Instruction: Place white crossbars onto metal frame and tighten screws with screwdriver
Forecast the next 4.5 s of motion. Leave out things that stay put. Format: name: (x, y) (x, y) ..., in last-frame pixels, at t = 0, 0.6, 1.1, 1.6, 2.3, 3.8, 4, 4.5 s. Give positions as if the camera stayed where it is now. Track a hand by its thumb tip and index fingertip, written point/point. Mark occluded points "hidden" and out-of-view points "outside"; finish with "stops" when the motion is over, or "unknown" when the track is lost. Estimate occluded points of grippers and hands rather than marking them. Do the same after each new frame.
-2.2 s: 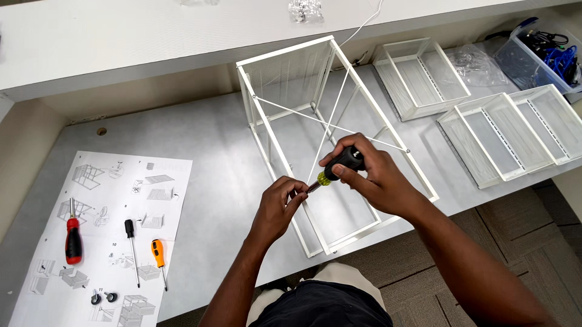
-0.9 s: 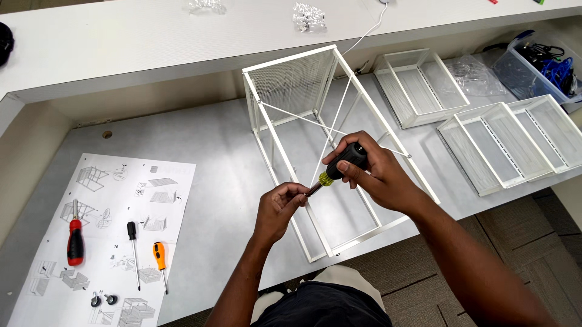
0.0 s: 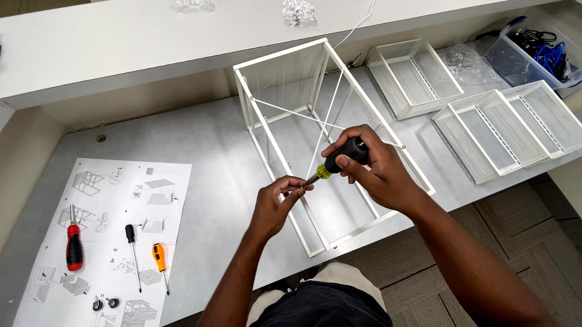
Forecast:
black and yellow-green screwdriver: (336, 162) (320, 168) (316, 171) (317, 175) (303, 170) (313, 167) stops
left hand: (307, 189)/(309, 184) (299, 192)/(305, 191) (297, 194)/(301, 193) (291, 196)/(298, 186) (299, 165)/(296, 152) (308, 176)/(307, 160) (313, 177)/(308, 157) (314, 178)/(312, 155)
right hand: (340, 158)/(341, 147) (311, 167)/(312, 153) (304, 169)/(305, 157) (310, 171)/(305, 158) (310, 165)/(288, 152) (304, 173)/(309, 158) (299, 171)/(306, 149) (302, 167)/(314, 148)

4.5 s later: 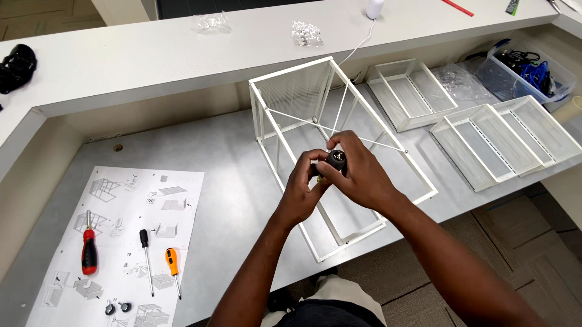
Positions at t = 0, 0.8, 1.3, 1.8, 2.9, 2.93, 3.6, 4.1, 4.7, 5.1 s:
black and yellow-green screwdriver: (332, 164) (325, 172) (325, 168) (318, 170) (269, 209) (265, 212) (257, 251) (262, 257) (277, 245) (326, 213)
left hand: (331, 176)/(328, 155) (312, 175)/(312, 161) (311, 171)/(309, 162) (328, 181)/(309, 171) (173, 271)/(175, 267) (169, 273)/(171, 269) (143, 268)/(137, 261) (139, 263)/(136, 262) (222, 227)/(222, 221) (264, 195)/(266, 196)
right hand: (320, 166)/(330, 149) (334, 168)/(317, 153) (331, 165)/(318, 153) (322, 180)/(317, 159) (278, 201)/(286, 186) (275, 205)/(283, 190) (268, 249)/(275, 237) (273, 259)/(283, 246) (292, 254)/(306, 238) (354, 222)/(372, 211)

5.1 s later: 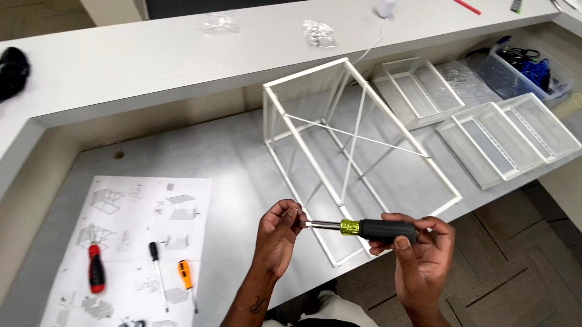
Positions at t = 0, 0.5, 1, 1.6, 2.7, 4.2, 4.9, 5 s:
black and yellow-green screwdriver: (367, 229) (443, 182) (458, 150) (432, 60) (389, 41) (395, 43) stops
small silver screw: (302, 223) (360, 180) (379, 162) (371, 91) (359, 86) stops
left hand: (295, 209)/(295, 209) (359, 178)/(358, 178) (382, 160)/(377, 160) (371, 95)/(376, 87) (359, 85)/(359, 84) (360, 93)/(360, 85) stops
right hand: (401, 240)/(417, 227) (480, 190)/(491, 183) (489, 156)/(496, 144) (446, 52)/(451, 41) (387, 32)/(389, 18) (393, 37)/(386, 24) (399, 34)/(395, 23) (400, 34)/(395, 23)

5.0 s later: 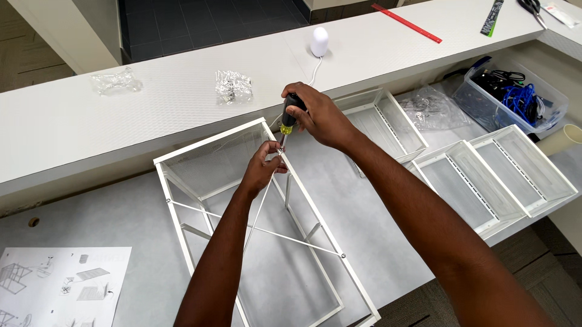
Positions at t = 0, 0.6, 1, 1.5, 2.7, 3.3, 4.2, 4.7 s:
black and yellow-green screwdriver: (290, 116) (278, 122) (279, 121) (276, 124) (288, 125) (278, 120) (282, 125) (283, 127)
left hand: (280, 157)/(282, 147) (276, 157)/(276, 141) (276, 157)/(272, 141) (276, 158)/(275, 143) (282, 155)/(288, 154) stops
right hand: (289, 105)/(283, 91) (279, 116)/(263, 99) (269, 111)/(266, 101) (266, 105)/(263, 107) (278, 105)/(287, 109) (267, 107)/(278, 102) (279, 117)/(274, 105) (272, 115)/(281, 110)

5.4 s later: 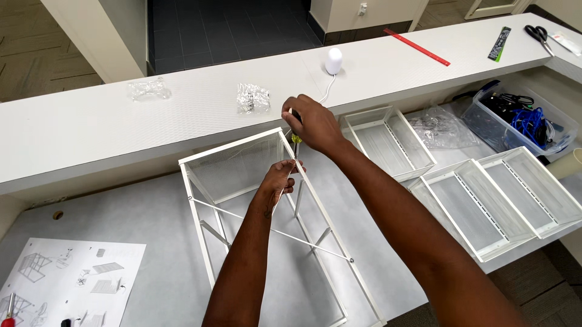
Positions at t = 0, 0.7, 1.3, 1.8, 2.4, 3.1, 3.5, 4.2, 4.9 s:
black and yellow-green screwdriver: (296, 130) (301, 128) (297, 127) (301, 135) (290, 130) (292, 132) (289, 132) (289, 130) (268, 209)
left hand: (295, 162)/(301, 163) (295, 161)/(301, 162) (294, 162)/(299, 164) (294, 160)/(300, 164) (292, 161)/(297, 167) (291, 161)/(297, 166) (291, 162)/(297, 167) (287, 196)/(281, 191) (210, 290)/(224, 277)
right hand: (286, 118)/(283, 114) (291, 113)/(299, 114) (289, 117)/(294, 112) (292, 109)/(300, 119) (285, 128)/(281, 112) (283, 128)/(289, 121) (286, 131)/(280, 120) (287, 139)/(283, 116) (268, 205)/(275, 177)

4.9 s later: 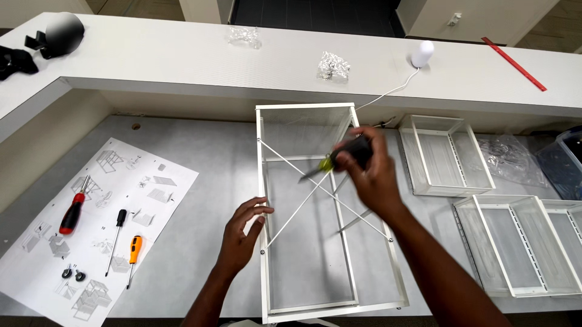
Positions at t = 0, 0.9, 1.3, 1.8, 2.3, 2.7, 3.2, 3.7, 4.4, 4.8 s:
black and yellow-green screwdriver: (338, 159) (263, 237) (260, 230) (251, 240) (281, 247) (292, 250) (322, 245) (439, 216) (448, 213) (442, 211)
left hand: (261, 216)/(273, 211) (259, 234)/(267, 227) (270, 242)/(262, 227) (255, 243)/(264, 230) (291, 264)/(279, 243) (288, 261)/(297, 246) (317, 260)/(327, 240) (437, 233)/(445, 214) (445, 229)/(454, 212) (435, 221)/(447, 210)
right hand: (341, 154)/(353, 133) (258, 244)/(253, 221) (241, 235)/(269, 228) (250, 244)/(225, 224) (284, 260)/(276, 234) (285, 266)/(303, 240) (313, 252)/(314, 223) (431, 207)/(439, 192) (441, 206)/(448, 195) (453, 215)/(448, 190)

